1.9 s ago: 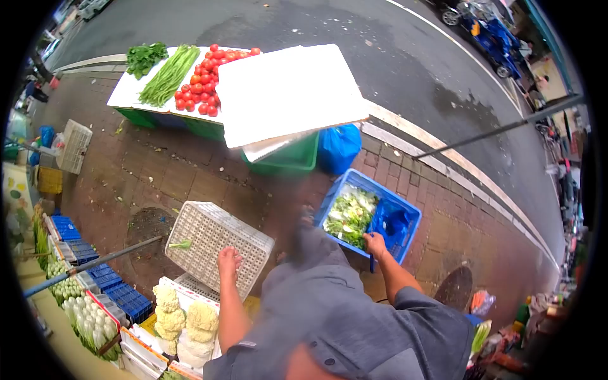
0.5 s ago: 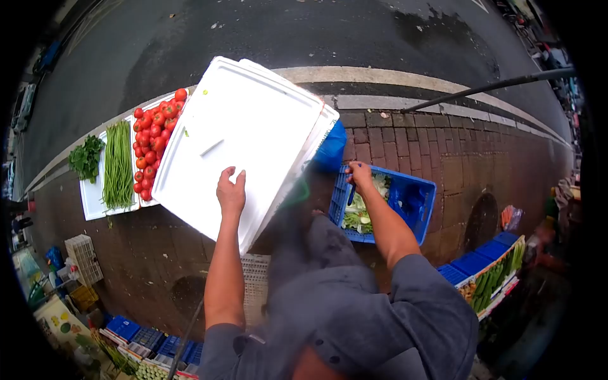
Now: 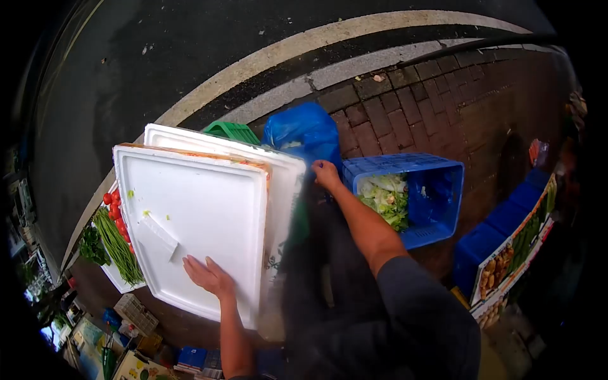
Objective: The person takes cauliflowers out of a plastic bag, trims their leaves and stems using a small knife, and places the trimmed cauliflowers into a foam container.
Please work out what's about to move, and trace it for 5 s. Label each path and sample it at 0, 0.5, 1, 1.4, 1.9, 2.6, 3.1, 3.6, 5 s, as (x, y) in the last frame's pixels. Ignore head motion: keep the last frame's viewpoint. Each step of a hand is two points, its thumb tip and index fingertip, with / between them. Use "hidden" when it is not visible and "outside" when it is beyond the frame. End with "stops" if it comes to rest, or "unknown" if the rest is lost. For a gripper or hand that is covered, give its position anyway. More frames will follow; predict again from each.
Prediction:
blue plastic bag of cauliflowers: (302, 136) (299, 140) (304, 139) (322, 129) (385, 106) (392, 244) (361, 266) (321, 310) (303, 340)
left hand: (208, 260)/(189, 256) (205, 262)/(187, 257) (205, 259)/(188, 256) (207, 260)/(187, 257) (206, 260)/(188, 257) (259, 350)/(263, 347) (335, 358)/(339, 354) (337, 376)/(336, 370) (312, 368)/(311, 364)
right hand: (313, 167)/(314, 163) (275, 150)/(277, 150) (284, 151)/(292, 151) (331, 127)/(332, 132) (432, 123)/(427, 128) (433, 294)/(429, 303) (378, 317)/(379, 313) (333, 346)/(333, 341) (305, 366)/(306, 362)

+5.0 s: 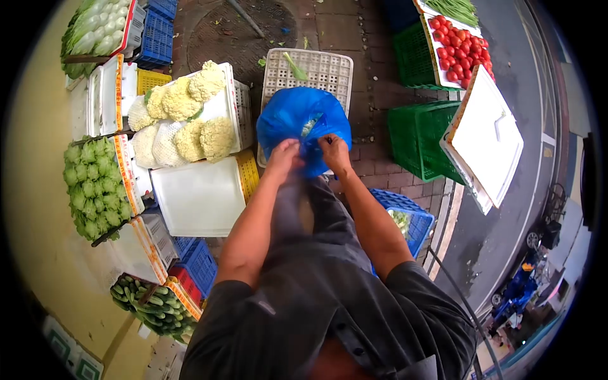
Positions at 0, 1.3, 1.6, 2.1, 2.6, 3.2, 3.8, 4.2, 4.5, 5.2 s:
blue plastic bag of cauliflowers: (304, 128) (302, 127) (302, 127) (305, 130) (300, 135) (295, 138) (295, 139) (295, 140) (294, 142) (292, 136)
small blue-handled knife: hidden (315, 143) (321, 140) (331, 148) (343, 154) (336, 164) (329, 166) (349, 188) (359, 201) (375, 220)
cauliflower head: hidden hidden hidden (260, 103) (260, 103) (251, 133) (249, 118) (284, 141) (316, 165) (292, 174)
left hand: (297, 144)/(298, 142) (299, 145)/(304, 145) (298, 141)/(302, 142) (262, 116)/(265, 116) (263, 133)/(264, 133) (264, 152)/(241, 147) (252, 154)/(243, 139) (236, 169)/(237, 151) (244, 169)/(249, 159) (250, 154)/(253, 150)
right hand: (319, 139)/(321, 141) (307, 149)/(309, 156) (322, 135)/(319, 135) (334, 154)/(337, 148) (357, 155)/(361, 154) (346, 163)/(349, 163) (339, 165)/(342, 165) (342, 166)/(342, 165) (350, 168)/(347, 167) (386, 205)/(384, 208)

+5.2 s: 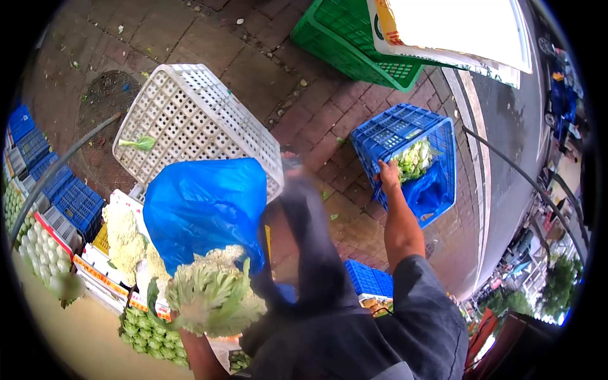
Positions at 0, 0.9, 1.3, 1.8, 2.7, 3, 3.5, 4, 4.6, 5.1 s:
small blue-handled knife: (378, 186) (366, 274) (324, 356) (325, 379) (364, 354) (394, 316) (420, 274) (384, 283) (350, 298) (342, 294)
blue crate of leaf trimmings: (407, 163) (378, 159) stops
cauliflower head: (215, 296) (268, 379) outside outside outside (354, 377) (252, 373) (120, 283) (124, 251) (119, 249)
left hand: (178, 299)/(180, 282) (229, 288)/(241, 257) (257, 325)/(271, 293) (284, 327)/(307, 305) (320, 331)/(339, 309) (330, 319)/(344, 294) (228, 321)/(226, 285) (127, 273)/(129, 263) (128, 251)/(137, 243) (129, 243)/(124, 244)
right hand: (379, 159)/(380, 160) (358, 258)/(355, 242) (331, 363)/(340, 336) outside/(333, 360) (367, 359)/(360, 339) (383, 331)/(381, 311) (439, 240)/(424, 254) (376, 262)/(375, 259) (338, 278)/(344, 276) (330, 279)/(337, 276)

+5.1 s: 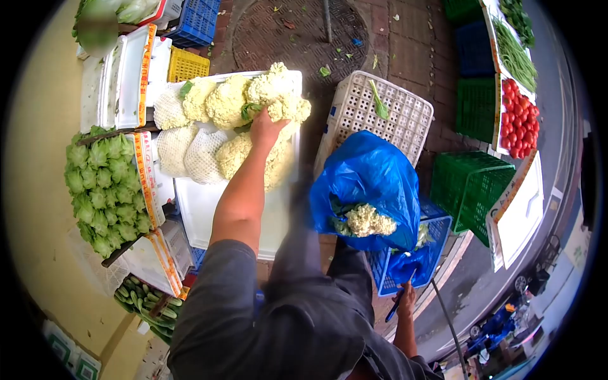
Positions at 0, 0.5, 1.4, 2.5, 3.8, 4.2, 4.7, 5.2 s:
small blue-handled knife: (400, 296) (401, 289) hidden (394, 243) hidden hidden hidden hidden
cauliflower head: (369, 220) (369, 220) (369, 220) (373, 231) (413, 295) (420, 294) stops
left hand: (288, 120)/(265, 108) (273, 112)/(251, 112) (363, 198)/(358, 180) (363, 224)/(350, 215) (411, 305)/(417, 291) (417, 306)/(422, 296) (417, 305)/(424, 294) (421, 305)/(428, 293)
right hand: (410, 281)/(401, 285) (409, 276)/(400, 282) (416, 208)/(423, 193) (386, 249)/(395, 239) (416, 318)/(420, 309) (426, 311)/(432, 298) (423, 308)/(425, 296) (428, 306)/(428, 297)

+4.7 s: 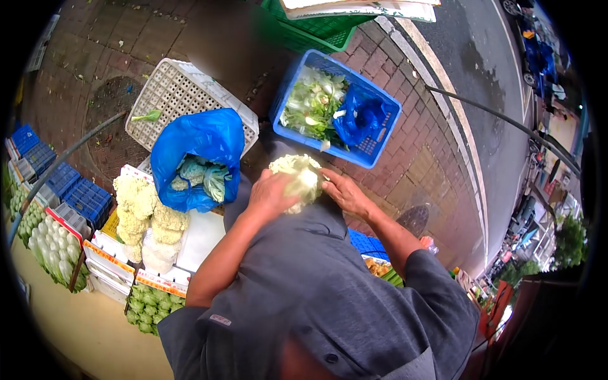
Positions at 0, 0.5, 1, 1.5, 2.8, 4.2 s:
small blue-handled knife: hidden hidden (353, 192) (363, 193) (210, 213) (234, 175)
cauliflower head: (296, 180) (305, 174) (318, 162) (335, 163) (142, 261) (143, 258)
left hand: (297, 198)/(291, 180) (304, 192)/(299, 172) (314, 161)/(308, 150) (326, 168)/(309, 123) (142, 272)/(147, 269) (221, 184)/(215, 186)
right hand: (323, 186)/(321, 167) (334, 174)/(329, 161) (340, 167)/(340, 156) (359, 161)/(351, 165) (192, 211)/(205, 200) (222, 180)/(227, 168)

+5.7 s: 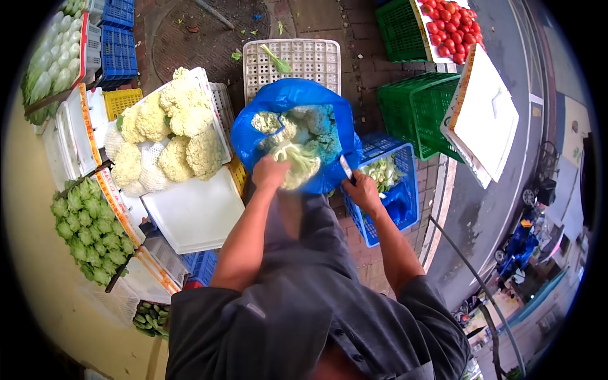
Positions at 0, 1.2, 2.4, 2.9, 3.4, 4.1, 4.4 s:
small blue-handled knife: (349, 173) (373, 219) (397, 257) (392, 241) (383, 234) (357, 225) (353, 223)
large cauliflower head: (295, 164) (360, 210) (374, 217) (368, 188) (207, 179) (166, 168) (157, 175)
left hand: (288, 164)/(275, 160) (359, 218)/(367, 201) (376, 211)/(377, 207) (381, 208)/(386, 187) (200, 186)/(206, 161) (147, 179)/(156, 173) (144, 186)/(151, 179)
right hand: (345, 180)/(353, 182) (375, 227)/(384, 202) (415, 242)/(402, 239) (400, 229)/(393, 229) (385, 212)/(380, 217) (351, 201)/(352, 210) (344, 197)/(346, 203)

